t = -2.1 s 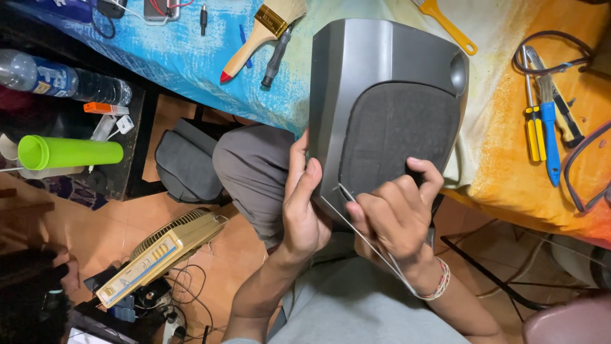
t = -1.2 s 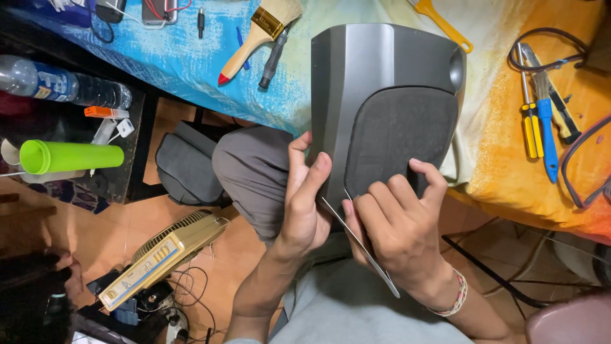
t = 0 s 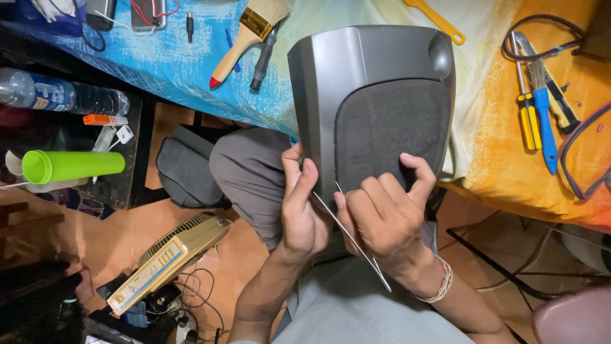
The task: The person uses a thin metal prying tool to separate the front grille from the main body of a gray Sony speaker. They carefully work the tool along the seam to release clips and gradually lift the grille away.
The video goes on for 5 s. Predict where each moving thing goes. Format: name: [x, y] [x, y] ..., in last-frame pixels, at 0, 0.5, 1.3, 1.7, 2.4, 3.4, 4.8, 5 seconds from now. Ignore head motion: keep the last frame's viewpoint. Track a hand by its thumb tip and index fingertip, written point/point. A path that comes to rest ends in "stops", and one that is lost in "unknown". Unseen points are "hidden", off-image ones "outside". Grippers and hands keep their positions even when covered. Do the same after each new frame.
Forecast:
thin metal tweezers (prying tool): [355, 241] [355, 240] [357, 241] [369, 241] [357, 238] [369, 253] [377, 244] [370, 245]
left hand: [308, 160]/[309, 150] [311, 161]/[310, 150] [310, 161]/[310, 150] [308, 160]/[308, 148] [310, 162]/[309, 151] [297, 152]/[327, 132] [300, 156]/[321, 134] [302, 157]/[320, 136]
right hand: [343, 191]/[360, 218] [344, 187]/[359, 219] [345, 189]/[362, 215] [351, 194]/[367, 213] [346, 194]/[358, 206] [349, 200]/[372, 232] [358, 201]/[382, 223] [347, 202]/[378, 225]

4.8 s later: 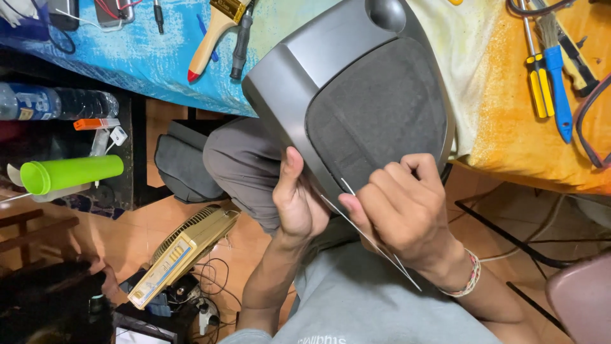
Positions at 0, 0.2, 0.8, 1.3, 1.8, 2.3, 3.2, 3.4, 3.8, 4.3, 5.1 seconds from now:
thin metal tweezers (prying tool): [373, 241] [366, 242] [369, 242] [381, 245] [371, 231] [380, 245] [379, 246] [377, 245] [358, 233] [362, 234] [371, 242]
left hand: [288, 149]/[309, 123] [290, 150]/[309, 125] [302, 160]/[313, 129] [296, 155]/[312, 126] [297, 155]/[307, 125] [297, 156]/[306, 125] [304, 150]/[319, 133] [284, 147]/[315, 121] [294, 155]/[312, 160] [299, 162]/[309, 134] [296, 149]/[290, 119]
right hand: [350, 197]/[378, 217] [339, 198]/[375, 219] [334, 191]/[373, 213] [351, 202]/[371, 209] [343, 194]/[364, 197] [354, 204]/[372, 210] [348, 198]/[379, 218] [344, 197]/[378, 221] [329, 183]/[364, 209] [332, 188]/[364, 206] [334, 195]/[375, 217]

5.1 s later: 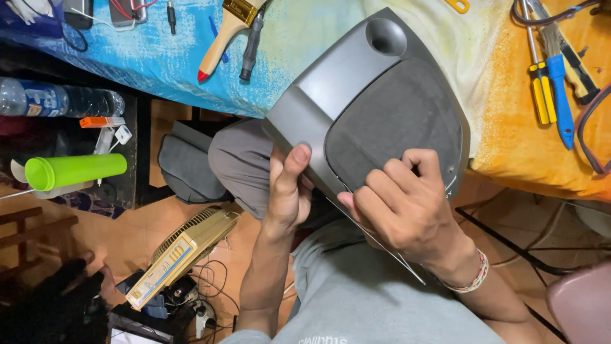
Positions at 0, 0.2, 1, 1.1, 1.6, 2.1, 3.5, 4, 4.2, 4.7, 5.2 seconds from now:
gray Sony speaker: [372, 111] [373, 110] [378, 117] [379, 119] [378, 121] [376, 116] [374, 121] [369, 111] [370, 115] [372, 115] [378, 126]
thin metal tweezers (prying tool): [377, 239] [377, 240] [390, 248] [389, 250] [406, 256] [393, 246] [380, 246] [394, 243] [386, 243] [396, 246] [384, 244]
left hand: [303, 148]/[297, 119] [307, 149]/[291, 114] [306, 164]/[296, 139] [306, 167]/[295, 145] [300, 170]/[291, 144] [319, 179]/[293, 135] [313, 195]/[287, 154] [320, 195]/[287, 153] [320, 198]/[292, 167] [305, 194]/[288, 158] [315, 205]/[297, 174]
right hand: [342, 192]/[382, 215] [342, 193]/[378, 211] [356, 199]/[392, 219] [353, 197]/[389, 221] [369, 222]/[388, 221] [344, 216]/[377, 212] [341, 200]/[377, 214] [361, 197]/[389, 212] [355, 193]/[383, 210] [366, 195]/[391, 216] [364, 196]/[386, 215]

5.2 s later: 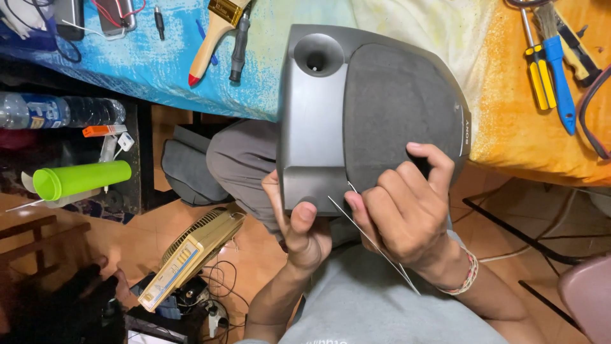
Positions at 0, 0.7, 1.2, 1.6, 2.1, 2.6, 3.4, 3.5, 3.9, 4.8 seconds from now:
gray Sony speaker: [368, 121] [371, 123] [369, 118] [354, 94] [347, 81] [343, 81] stops
thin metal tweezers (prying tool): [376, 243] [383, 248] [388, 249] [389, 232] [377, 196] [377, 195] [464, 182] [476, 180] [525, 172] [527, 180]
left hand: [307, 205]/[290, 174] [308, 210]/[293, 176] [302, 204]/[290, 170] [269, 155]/[267, 137] [256, 123]/[254, 101] [308, 160]/[274, 169] [377, 188]/[355, 137] [325, 213]/[331, 214] [386, 260]/[357, 251] [377, 245]/[351, 235]
right hand: [353, 195]/[377, 213] [360, 199]/[387, 221] [359, 206]/[379, 217] [364, 199]/[374, 190] [351, 174]/[348, 138] [352, 170]/[347, 140] [518, 123]/[462, 120] [521, 125]/[463, 122] [520, 145]/[466, 139] [521, 151]/[469, 146]

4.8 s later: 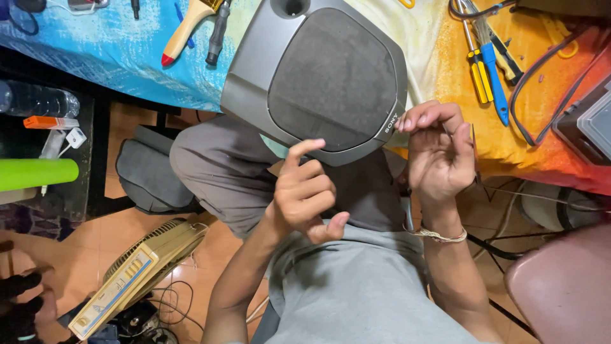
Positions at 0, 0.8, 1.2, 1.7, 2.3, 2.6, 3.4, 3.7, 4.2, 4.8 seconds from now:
thin metal tweezers (prying tool): [475, 153] [496, 140] [522, 123] [498, 130] [447, 120] [434, 127] [415, 123] [412, 116] [433, 122] [425, 113]
left hand: [348, 211]/[323, 208] [425, 184]/[392, 179] [456, 188]/[419, 180] [465, 217]/[422, 202] [388, 70]/[383, 68] [388, 73]/[382, 72] [392, 72]/[383, 73] [394, 71]/[383, 72] [397, 67]/[386, 68] [401, 79]/[391, 51]
right hand: [469, 127]/[427, 126] [489, 120]/[443, 124] [521, 110]/[473, 112] [485, 99]/[466, 101] [408, 94]/[422, 89] [423, 87]/[414, 89] [408, 98]/[407, 94] [408, 93]/[407, 89] [414, 87]/[418, 86] [409, 78]/[409, 79]

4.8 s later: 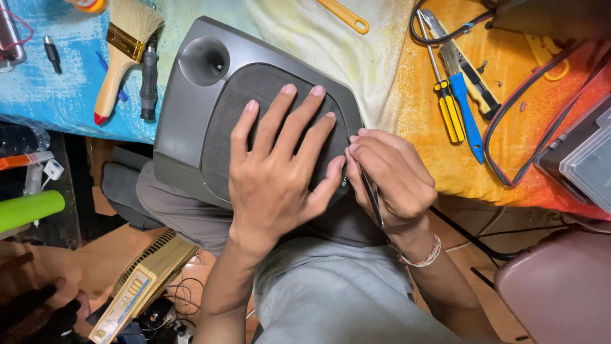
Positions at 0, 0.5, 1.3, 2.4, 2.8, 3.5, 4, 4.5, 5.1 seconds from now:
thin metal tweezers (prying tool): [370, 193] [379, 193] [373, 187] [380, 191] [390, 189] [369, 204] [378, 205] [353, 201] [363, 206]
left hand: [342, 153]/[331, 115] [342, 151]/[328, 114] [343, 159]/[330, 120] [342, 161]/[327, 123] [341, 162]/[327, 124] [323, 133]/[314, 82] stops
right hand: [351, 152]/[352, 149] [353, 156]/[357, 152] [352, 149]/[350, 147] [353, 153]/[351, 151] [355, 155]/[357, 157] [351, 167]/[356, 172] [357, 170]/[361, 174] [346, 164]/[348, 168] [347, 173]/[354, 179]

